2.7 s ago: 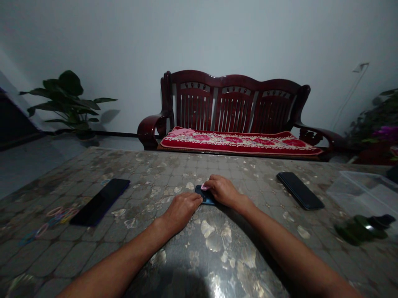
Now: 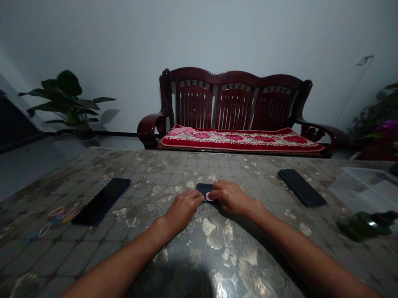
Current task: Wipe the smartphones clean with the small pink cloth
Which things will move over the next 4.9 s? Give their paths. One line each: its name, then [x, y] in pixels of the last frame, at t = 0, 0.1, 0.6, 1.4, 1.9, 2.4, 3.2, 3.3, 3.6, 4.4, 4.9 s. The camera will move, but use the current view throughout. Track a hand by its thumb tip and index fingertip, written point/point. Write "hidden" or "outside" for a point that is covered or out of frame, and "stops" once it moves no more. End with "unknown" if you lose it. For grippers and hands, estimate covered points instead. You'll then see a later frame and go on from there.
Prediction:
dark blue smartphone: [210, 191] [211, 192] [213, 193] [215, 193] [213, 193] [214, 191] [221, 193] stops
small pink cloth: [210, 197] [209, 192] [217, 190] [228, 188] [224, 192] [224, 195] [226, 182] [225, 190] [226, 180] [224, 185] [223, 179]
left hand: [198, 201]/[203, 202] [198, 201]/[203, 201] [198, 200]/[203, 201] [198, 201]/[203, 200] [199, 201]/[203, 200] [195, 203]/[203, 189] [210, 210]/[216, 205] [211, 211]/[216, 206] [211, 212]/[215, 207] [213, 213]/[217, 210] [213, 216]/[216, 211]
right hand: [214, 197]/[209, 199] [213, 195]/[209, 196] [224, 192]/[217, 193] [233, 192]/[227, 192] [229, 196]/[223, 195] [227, 195]/[222, 194] [231, 185]/[225, 185] [230, 192]/[223, 192] [231, 184]/[224, 183] [228, 187]/[221, 187] [228, 181]/[221, 180]

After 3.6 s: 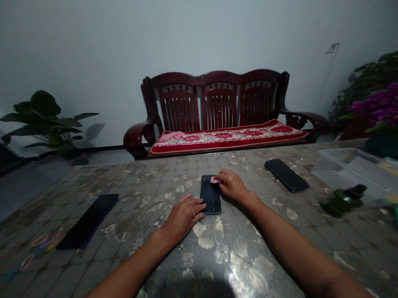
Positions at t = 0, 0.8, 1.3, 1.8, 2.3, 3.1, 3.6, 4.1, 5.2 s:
small pink cloth: [215, 180] [213, 184] [212, 178] [212, 178] [208, 177] [203, 182] [213, 192] [216, 195] [217, 194]
right hand: [220, 182]/[213, 182] [217, 186]/[211, 187] [217, 180]/[211, 180] [216, 180]/[210, 179] [214, 180]/[206, 179] [209, 184]/[201, 185] [219, 192]/[211, 194] [222, 196]/[214, 198] [222, 195]/[214, 196]

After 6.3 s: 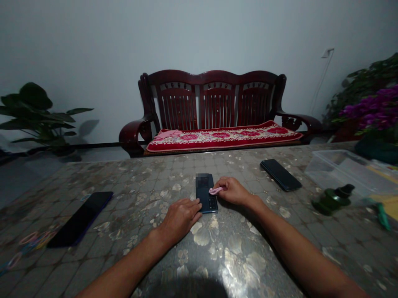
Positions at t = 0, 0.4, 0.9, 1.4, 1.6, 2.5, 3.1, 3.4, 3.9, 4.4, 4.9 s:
dark blue smartphone: [206, 193] [206, 193] [205, 193] [205, 193] [207, 193] [209, 195] [199, 199] [198, 199] [198, 198] [198, 196] [198, 194]
small pink cloth: [215, 190] [216, 197] [215, 199] [215, 196] [216, 194] [220, 183] [217, 186] stops
left hand: [198, 214]/[201, 208] [199, 213]/[201, 208] [199, 212]/[201, 208] [199, 212]/[202, 208] [204, 214]/[203, 209] [197, 203]/[210, 182] [186, 210]/[190, 193] [187, 209]/[189, 193] [187, 209]/[187, 192] [189, 208]/[187, 191] [190, 206]/[186, 191]
right hand: [216, 193]/[211, 194] [215, 199]/[212, 200] [216, 199]/[211, 202] [212, 199]/[213, 200] [217, 197]/[212, 195] [220, 188]/[216, 184] [217, 187]/[214, 188] stops

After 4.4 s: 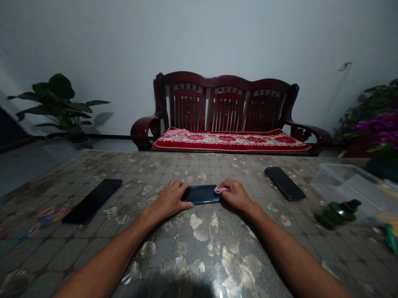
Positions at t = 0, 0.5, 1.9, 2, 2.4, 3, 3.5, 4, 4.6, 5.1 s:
small pink cloth: [220, 190] [219, 188] [214, 186] [211, 189] [214, 187] [219, 183] [209, 192] [221, 182] [221, 175] [208, 181]
left hand: [191, 204]/[191, 188] [193, 203]/[190, 188] [196, 221]/[196, 194] [196, 221]/[196, 194] [197, 222]/[196, 194] [197, 219]/[195, 196] [197, 217]/[195, 198] [195, 216]/[195, 200] [188, 206]/[199, 193] [189, 198]/[196, 188]
right hand: [220, 192]/[217, 193] [222, 191]/[216, 191] [218, 189]/[211, 187] [215, 192]/[208, 192] [218, 190]/[210, 189] [221, 186]/[216, 188] [216, 195]/[209, 196] [226, 185]/[219, 182] [222, 177]/[216, 174] [212, 185]/[204, 179]

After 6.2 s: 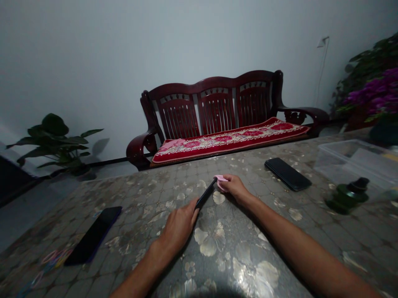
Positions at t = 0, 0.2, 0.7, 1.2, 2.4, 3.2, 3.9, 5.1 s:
small pink cloth: [221, 180] [223, 181] [212, 185] [213, 182] [210, 187] [216, 180] stops
left hand: [196, 211]/[200, 200] [195, 213]/[202, 200] [200, 212]/[198, 194] [210, 211]/[211, 192] [213, 213]/[214, 196] [216, 213]/[213, 194] [218, 215]/[212, 193] [210, 208]/[204, 186]
right hand: [219, 184]/[215, 182] [221, 184]/[215, 180] [215, 189]/[206, 184] [222, 189]/[208, 182] [221, 193]/[206, 189] [225, 184]/[211, 179] stops

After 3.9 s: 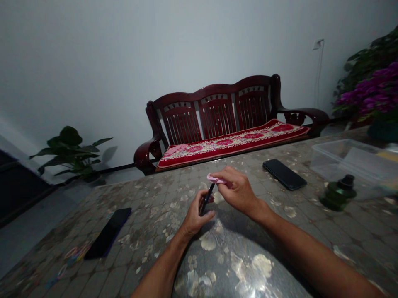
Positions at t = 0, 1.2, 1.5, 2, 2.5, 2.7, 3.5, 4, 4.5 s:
dark blue smartphone: [206, 199] [205, 198] [202, 199] [203, 196] [198, 201] [195, 202] [194, 207] stops
small pink cloth: [214, 179] [214, 179] [209, 184] [212, 179] [215, 179] [212, 182] [200, 216] stops
left hand: [217, 212]/[211, 193] [210, 207]/[204, 187] [212, 208]/[204, 188] [211, 207]/[207, 193] [195, 197]/[205, 190] [187, 190]/[199, 187] [189, 190]/[197, 190] [185, 191]/[195, 188] [182, 193]/[194, 186]
right hand: [221, 181]/[209, 179] [220, 182]/[208, 179] [217, 186]/[205, 185] [219, 184]/[208, 180] [220, 181]/[209, 178] [217, 185]/[205, 182] [209, 217]/[195, 222] [210, 215]/[197, 217] [211, 216]/[199, 220]

